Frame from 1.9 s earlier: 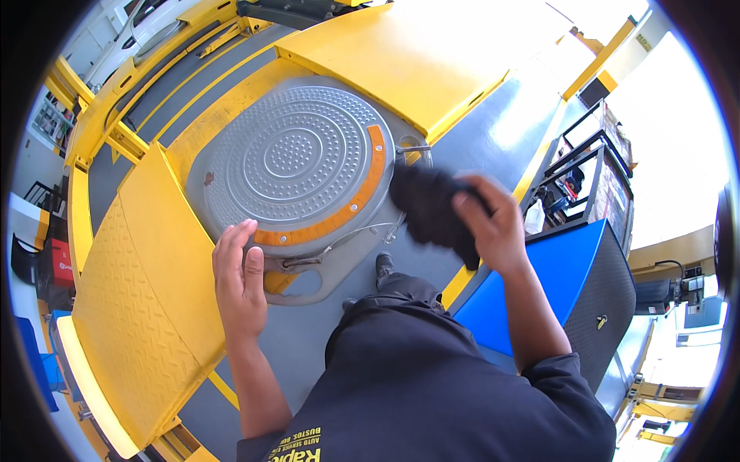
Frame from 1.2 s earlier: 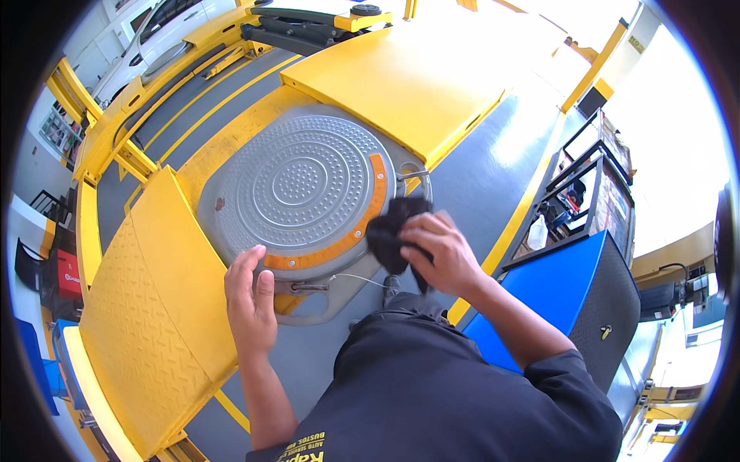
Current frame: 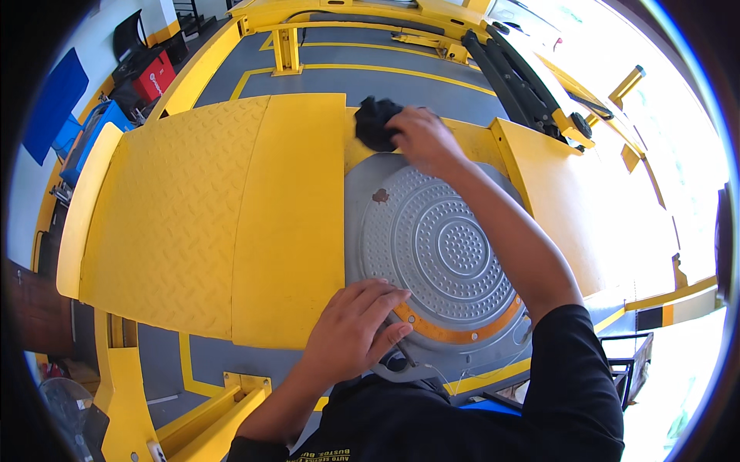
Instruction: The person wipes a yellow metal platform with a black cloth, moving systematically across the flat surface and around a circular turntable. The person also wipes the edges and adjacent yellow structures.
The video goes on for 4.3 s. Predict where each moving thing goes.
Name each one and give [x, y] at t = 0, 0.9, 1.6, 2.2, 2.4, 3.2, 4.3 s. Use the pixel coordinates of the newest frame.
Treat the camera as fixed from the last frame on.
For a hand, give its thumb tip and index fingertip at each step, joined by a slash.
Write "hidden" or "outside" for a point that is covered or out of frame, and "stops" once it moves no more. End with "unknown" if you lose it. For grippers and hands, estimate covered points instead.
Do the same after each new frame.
black cloth: [377, 124] [478, 122] [485, 83] [514, 321] [513, 319] [544, 291] [614, 263]
gray circular turntable plate with orange scale: [459, 246] [459, 246] [459, 246] [450, 242] [451, 242] [465, 203] [465, 203]
left hand: [408, 328]/[402, 295] [400, 330]/[395, 301] [377, 322]/[385, 300] [368, 384]/[378, 343] [361, 369]/[374, 344] [362, 334]/[365, 298] [555, 277]/[559, 259]
right hand: [399, 138]/[390, 128] [469, 114]/[469, 107] [511, 94]/[517, 86] [500, 344]/[513, 336] [493, 338]/[507, 331] [554, 297]/[556, 290] [611, 254]/[617, 247]

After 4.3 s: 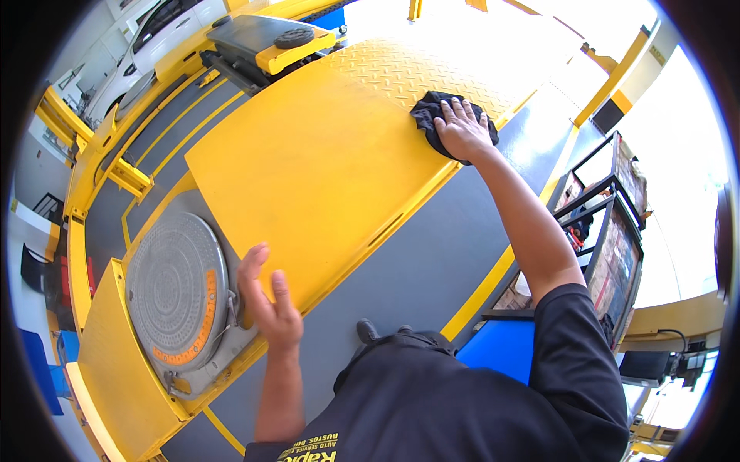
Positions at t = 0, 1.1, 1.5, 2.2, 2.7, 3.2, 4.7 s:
black cloth: [451, 125] [336, 191] [223, 209] [209, 146] [254, 143] [385, 183] [328, 72]
left hand: [272, 275]/[262, 254] [362, 184]/[333, 161] [245, 203]/[218, 190] [219, 137]/[204, 130] [273, 147]/[264, 124] [389, 196]/[398, 158] [358, 73]/[346, 58]
right hand: [432, 121]/[442, 103] [394, 153]/[375, 144] [397, 163]/[387, 144] [404, 147]/[400, 134] [399, 145]/[399, 132] [400, 144]/[400, 124] [412, 144]/[417, 121]

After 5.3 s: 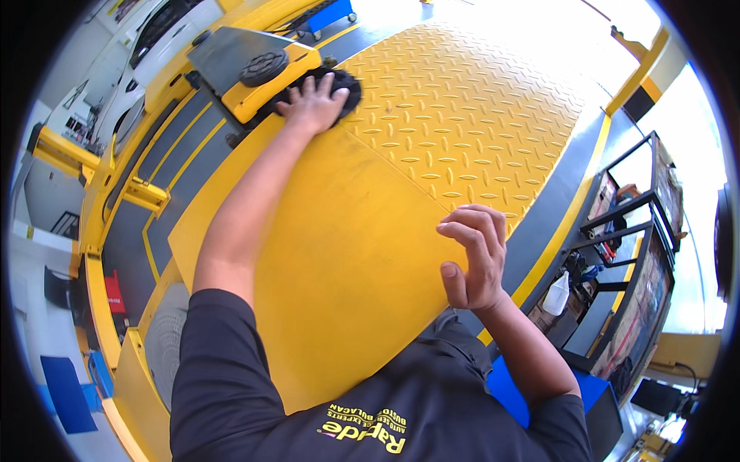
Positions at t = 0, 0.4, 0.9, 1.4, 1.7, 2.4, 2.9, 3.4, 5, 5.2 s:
black cloth: [324, 96] [315, 128] [191, 220] [309, 326] [298, 211] [432, 212] [422, 123] [482, 162] [505, 169] [565, 103]
left hand: [351, 94]/[333, 74] [351, 132]/[336, 105] [191, 217]/[179, 202] [325, 358]/[330, 316] [324, 230]/[312, 187] [437, 230]/[450, 186] [444, 137]/[434, 101] [474, 135]/[470, 118] [549, 109]/[517, 87] [524, 114]/[498, 99]
right hand: [438, 261]/[444, 226] [461, 251]/[458, 224] [466, 246]/[460, 218] [470, 247]/[464, 219] [458, 240]/[456, 215] [444, 240]/[453, 216] [431, 242]/[442, 229] [458, 209]/[464, 188] [514, 205]/[489, 166] [560, 110]/[547, 84]

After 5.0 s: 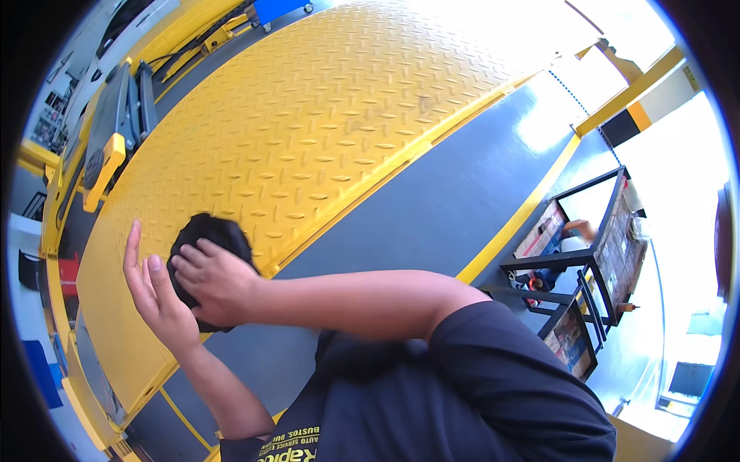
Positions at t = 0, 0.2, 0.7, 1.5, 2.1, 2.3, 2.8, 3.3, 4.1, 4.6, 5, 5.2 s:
black cloth: [212, 266] [368, 148] [437, 112] [449, 93] [422, 92] [403, 102] [405, 117] [234, 230] [533, 72] [459, 85] [467, 87] [454, 97]
left hand: [147, 256]/[135, 227] [180, 231]/[171, 209] [184, 238]/[169, 219] [186, 242]/[171, 214] [187, 241]/[176, 214] [181, 248]/[170, 221] [188, 246]/[176, 218] [167, 249]/[166, 221] [163, 252]/[160, 236] [388, 121]/[358, 97] [368, 130]/[342, 109] [374, 127]/[350, 105]
right hand: [192, 311]/[180, 271] [335, 167]/[336, 121] [423, 104]/[429, 77] [417, 87]/[430, 64] [387, 87]/[399, 61] [371, 103]/[378, 71] [373, 118]/[379, 84] [206, 269]/[197, 225] [522, 62]/[523, 52] [446, 84]/[435, 73] [450, 97]/[440, 86] [442, 106]/[430, 96]

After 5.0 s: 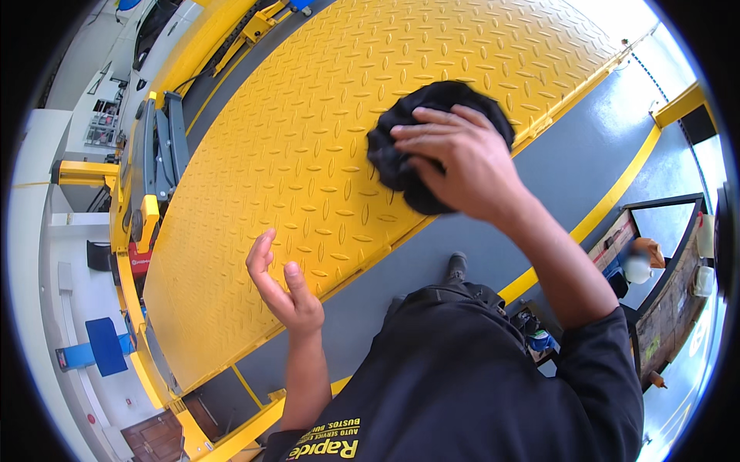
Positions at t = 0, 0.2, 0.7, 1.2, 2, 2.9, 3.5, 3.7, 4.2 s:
black cloth: [439, 146] [415, 170] [384, 203] [590, 53] [590, 51] [266, 228] [202, 319] [199, 291] [338, 120]
left hand: [288, 261]/[267, 236] [297, 254]/[273, 230] [291, 255]/[266, 232] [295, 247]/[274, 225] [306, 246]/[287, 226] [251, 323]/[225, 303] [207, 373]/[201, 361] [203, 355]/[196, 341] [222, 304]/[213, 283]
right hand: [407, 173]/[397, 153] [392, 193]/[380, 176] [362, 242]/[352, 211] [576, 34]/[588, 22] [574, 36]/[580, 20] [270, 253]/[244, 220] [201, 342]/[188, 323] [194, 315]/[184, 292] [308, 145]/[301, 106]

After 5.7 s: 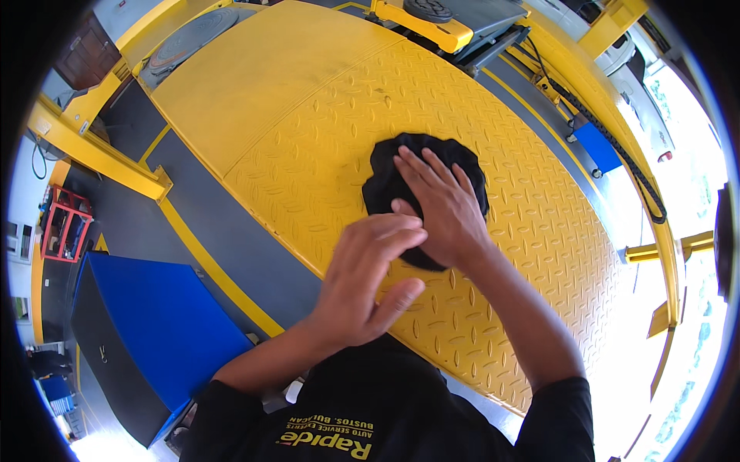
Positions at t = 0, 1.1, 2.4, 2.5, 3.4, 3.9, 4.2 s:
black cloth: [424, 196] [424, 127] [448, 133] [465, 119] [420, 71] [532, 156] [593, 237]
left hand: [417, 283]/[416, 233] [376, 239]/[362, 207] [370, 248]/[363, 223] [373, 249]/[365, 223] [344, 245]/[337, 215] [299, 219]/[302, 192] [277, 194]/[284, 168]
right hand: [399, 203]/[403, 158] [398, 117]/[403, 93] [424, 134]/[428, 100] [441, 114]/[450, 86] [396, 59]/[415, 46] [521, 136]/[533, 131] [592, 219]/[597, 218]

